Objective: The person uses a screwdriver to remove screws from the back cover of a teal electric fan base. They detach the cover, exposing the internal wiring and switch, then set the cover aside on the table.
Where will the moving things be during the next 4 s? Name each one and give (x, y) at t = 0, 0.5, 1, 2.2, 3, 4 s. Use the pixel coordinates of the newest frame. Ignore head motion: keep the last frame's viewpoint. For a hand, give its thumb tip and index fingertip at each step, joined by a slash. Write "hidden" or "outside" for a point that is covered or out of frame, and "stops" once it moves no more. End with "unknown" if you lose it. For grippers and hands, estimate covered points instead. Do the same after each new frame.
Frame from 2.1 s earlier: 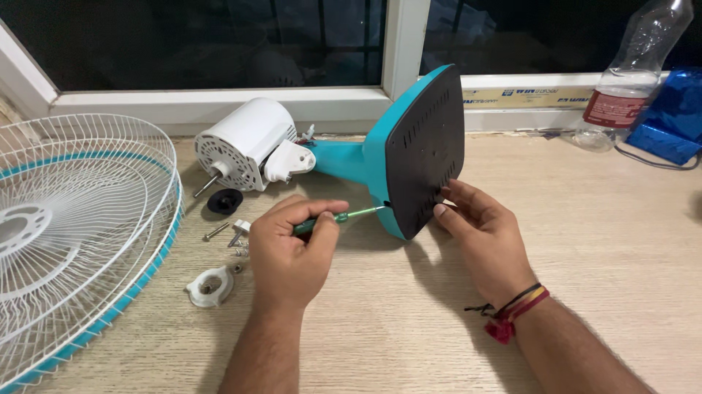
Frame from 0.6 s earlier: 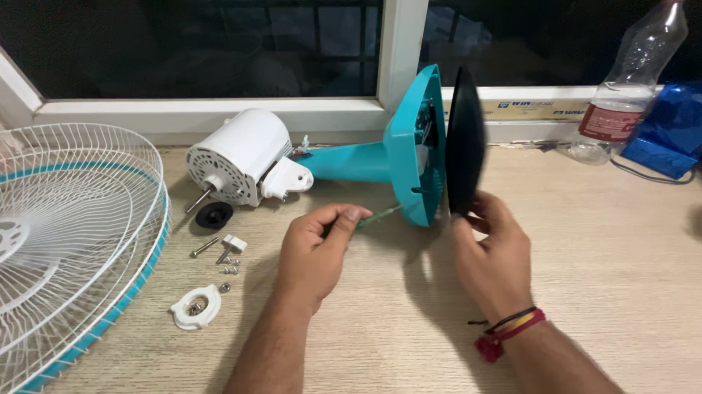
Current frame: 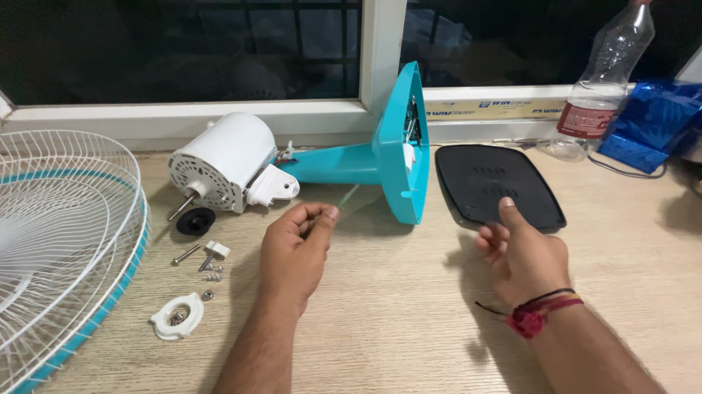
green-handled screwdriver: (332, 212) (335, 219) (397, 228) (418, 234) stops
teal fan base with white motor: (393, 149) (392, 152) (384, 156) (362, 187) stops
left hand: (334, 211)/(338, 215) (338, 215)/(340, 215) (393, 243)/(389, 235) (329, 242)/(295, 177) (329, 247)/(311, 173) (333, 245)/(315, 172)
right hand: (507, 203)/(502, 218) (393, 247)/(404, 211) (372, 266)/(369, 246) (421, 239)/(415, 239) (419, 228)/(413, 231) (418, 242)/(403, 245)

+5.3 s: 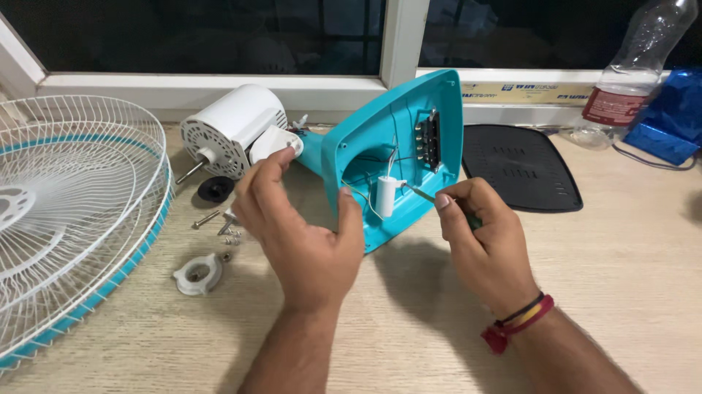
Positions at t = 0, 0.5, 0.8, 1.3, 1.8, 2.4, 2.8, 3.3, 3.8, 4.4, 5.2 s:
green-handled screwdriver: (448, 207) (449, 211) (441, 203) (436, 201) (440, 203) (489, 207) (477, 220) stops
small metal screw: (405, 184) (405, 184) (405, 184) (405, 184) (405, 184) (405, 184) (405, 184) (391, 191) (386, 190) (387, 188) (386, 196)
left hand: (340, 198)/(290, 156) (415, 215)/(389, 168) (407, 211)/(393, 165) (400, 212)/(394, 174) (399, 200)/(393, 176) (390, 197)/(396, 183) (386, 199)/(392, 179) (384, 197)/(389, 180) stops
right hand: (442, 201)/(439, 206) (441, 198)/(445, 203) (443, 193)/(441, 205) (444, 191)/(447, 196) (443, 198)/(448, 197) (487, 219)/(501, 213) (414, 212)/(421, 208) (393, 197)/(399, 200) stops

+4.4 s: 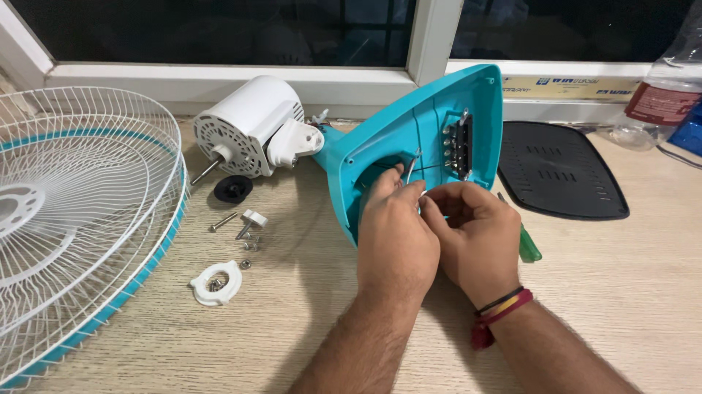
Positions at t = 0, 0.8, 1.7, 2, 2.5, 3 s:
small metal screw: (423, 194) (421, 201) (421, 201) (422, 196) (497, 200) hidden
left hand: (418, 204)/(418, 182) (418, 201)/(418, 181) (413, 201)/(419, 184) (415, 197)/(420, 183) (428, 202)/(428, 173) (435, 224)/(433, 193)
right hand: (422, 200)/(428, 198) (425, 198)/(426, 204) (426, 199)/(427, 198) (425, 200)/(429, 197) (507, 186)/(512, 186) (469, 209)/(469, 203)

